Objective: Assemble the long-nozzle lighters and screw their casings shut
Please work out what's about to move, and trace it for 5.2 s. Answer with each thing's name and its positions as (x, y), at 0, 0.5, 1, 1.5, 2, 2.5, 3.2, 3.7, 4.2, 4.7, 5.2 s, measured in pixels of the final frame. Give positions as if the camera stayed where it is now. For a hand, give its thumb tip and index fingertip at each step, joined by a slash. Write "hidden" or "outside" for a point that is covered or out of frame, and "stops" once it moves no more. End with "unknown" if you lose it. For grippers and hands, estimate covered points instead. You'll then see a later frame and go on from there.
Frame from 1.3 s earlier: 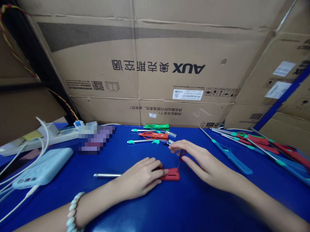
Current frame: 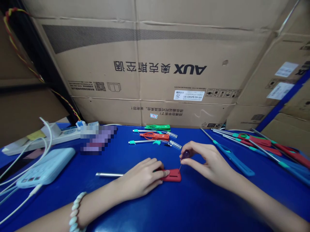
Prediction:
red long-nozzle lighter: (165, 175) (165, 176) (167, 176) (165, 175) (164, 174) (207, 144) (221, 157) stops
small screwdriver: (184, 157) (186, 155) (185, 148) (188, 144) (192, 147) stops
orange casing half (cover): (155, 135) (155, 135) (155, 135) (155, 135) (155, 135) (155, 135) (155, 135) (155, 135) (157, 138) (159, 157) (160, 152)
orange casing half (base): (155, 138) (155, 138) (155, 138) (155, 138) (155, 138) (155, 138) (155, 138) (155, 138) (157, 141) (159, 160) (158, 165)
metal nozzle tube with wires: (142, 142) (142, 142) (142, 142) (142, 142) (142, 142) (142, 142) (142, 142) (142, 142) (141, 145) (143, 164) (144, 172)
small clear gas tank: (176, 145) (176, 145) (176, 145) (176, 145) (176, 145) (176, 145) (176, 145) (176, 146) (174, 147) (177, 153) (179, 157)
teal plastic trigger: (157, 142) (157, 142) (157, 142) (157, 142) (157, 142) (157, 142) (157, 142) (157, 142) (157, 144) (161, 167) (161, 174)
left hand: (162, 180)/(170, 176) (161, 180)/(171, 176) (160, 177)/(173, 168) (155, 175)/(165, 166) (162, 175)/(167, 167) (152, 158)/(159, 150) (143, 148)/(147, 141) (145, 144)/(151, 139) (155, 146)/(159, 138) (151, 167)/(160, 157) (152, 154)/(160, 151)
right hand: (182, 160)/(184, 158) (182, 153)/(185, 154) (185, 147)/(181, 149) (192, 151)/(190, 152) (169, 185)/(166, 173) (200, 138)/(203, 141) (207, 145)/(210, 144) (181, 147)/(179, 145) (176, 150)/(174, 151) (180, 154)/(177, 155) (180, 155)/(177, 156)

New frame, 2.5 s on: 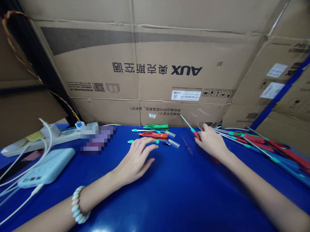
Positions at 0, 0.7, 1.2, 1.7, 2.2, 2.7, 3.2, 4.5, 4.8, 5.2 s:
red long-nozzle lighter: (203, 142) (217, 154) stops
orange casing half (cover): (154, 134) (154, 134) (154, 134) (155, 137) (157, 154) (158, 149) (156, 148) (157, 152) (155, 149) (155, 149)
orange casing half (base): (154, 137) (154, 137) (154, 137) (155, 139) (157, 157) (157, 162) stops
metal nozzle tube with wires: (138, 142) (138, 142) (138, 142) (140, 143) (142, 161) (143, 169) stops
small clear gas tank: (173, 143) (173, 143) (173, 143) (171, 145) (174, 150) (176, 154) (177, 158) (176, 157) (173, 150) (169, 151)
teal plastic trigger: (156, 141) (156, 141) (156, 141) (156, 143) (159, 164) (160, 171) stops
left hand: (150, 156)/(158, 148) (142, 147)/(145, 140) (144, 143)/(149, 138) (154, 145)/(158, 137) (150, 165)/(159, 155) (151, 152)/(158, 150) (155, 147)/(160, 148) (157, 147)/(159, 150) (157, 148)/(158, 151) (160, 150)/(159, 152)
right hand: (197, 136)/(200, 139) (203, 143)/(206, 142) (178, 145)/(177, 144) (175, 148)/(172, 149) (177, 152)/(175, 153) (178, 153)/(175, 154) (183, 160)/(178, 160) (180, 158)/(174, 158) (176, 153)/(169, 151) (171, 155)/(166, 156)

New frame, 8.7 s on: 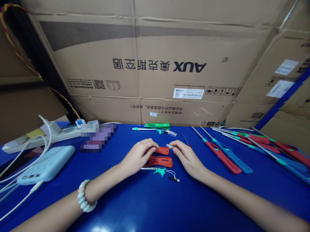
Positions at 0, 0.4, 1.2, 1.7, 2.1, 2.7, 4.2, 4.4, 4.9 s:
orange casing half (cover): (155, 150) (156, 147) (159, 142) stops
orange casing half (base): (157, 161) (157, 161) (158, 155) stops
metal nozzle tube with wires: (144, 169) (144, 169) (144, 169) (137, 168) (127, 169) stops
small clear gas tank: (170, 147) (169, 153) (169, 156) (174, 147) (171, 149) (169, 157) (169, 162) stops
teal plastic trigger: (160, 171) (160, 171) (160, 171) (159, 171) (157, 171) (153, 171) stops
left hand: (156, 147)/(160, 152) (153, 151)/(159, 151) (156, 157)/(160, 156) (169, 179)/(176, 174) (163, 164)/(165, 167) (164, 156)/(164, 160) (161, 161)/(161, 167) stops
right hand: (173, 148)/(169, 150) (170, 153)/(167, 155) (170, 157)/(167, 159) (175, 146)/(172, 150) (173, 150)/(171, 153) (170, 157)/(168, 160) (169, 161)/(170, 167) stops

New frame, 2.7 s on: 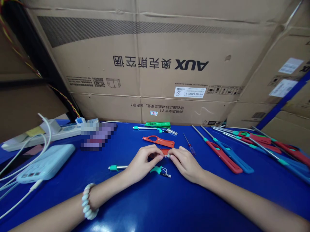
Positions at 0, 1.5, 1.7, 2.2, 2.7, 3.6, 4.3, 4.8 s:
metal nozzle tube with wires: (128, 168) (126, 168) (126, 168) (126, 168) (126, 168) (127, 168) (127, 168) (135, 168)
left hand: (164, 156)/(165, 159) (162, 161)/(162, 166) (162, 161)/(162, 166) (162, 161)/(162, 167) (162, 161)/(163, 167) (162, 160)/(162, 166) (162, 161)/(162, 167) (153, 155)/(155, 155)
right hand: (171, 156)/(168, 160) (169, 160)/(170, 166) (170, 159)/(170, 166) (169, 160)/(171, 167) (168, 161)/(172, 169) (167, 160)/(171, 168) (167, 160)/(170, 168) (168, 162)/(168, 162)

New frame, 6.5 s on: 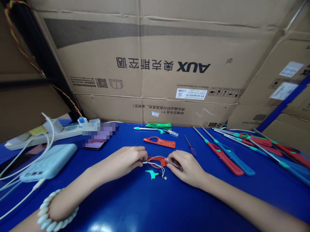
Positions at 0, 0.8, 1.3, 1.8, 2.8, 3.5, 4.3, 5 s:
orange casing half (base): (158, 160) (160, 162) (160, 162) (160, 163) (161, 166) stops
metal nozzle tube with wires: (143, 162) (144, 158) (143, 159) (143, 159) (144, 161) (135, 160) (133, 160) (131, 160)
left hand: (142, 161)/(145, 165) (144, 157)/(146, 160) (143, 158)/(146, 161) (143, 159)/(146, 161) (143, 160)/(145, 164) (152, 161)/(156, 165) (151, 163)/(157, 165) (154, 165)/(161, 165)
right hand: (168, 164)/(170, 165) (173, 160)/(169, 160) (173, 160)/(168, 161) (173, 160)/(172, 164) (172, 162)/(174, 168) (170, 164)/(165, 164) unknown

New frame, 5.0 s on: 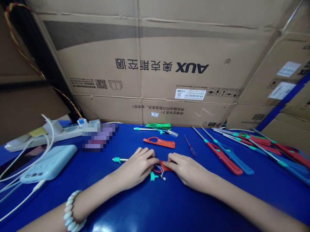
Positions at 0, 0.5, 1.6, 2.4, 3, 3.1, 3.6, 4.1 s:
metal nozzle tube with wires: (131, 160) (131, 160) (129, 165) stops
teal plastic trigger: (153, 176) (153, 176) (153, 177) (157, 167) (159, 166) stops
left hand: (153, 165)/(160, 165) (152, 164)/(160, 165) (151, 170)/(158, 171) (157, 165)/(158, 167) (159, 163)/(162, 165) stops
right hand: (172, 167)/(164, 165) (165, 175)/(165, 176) (170, 166)/(169, 168) (169, 165)/(169, 168) stops

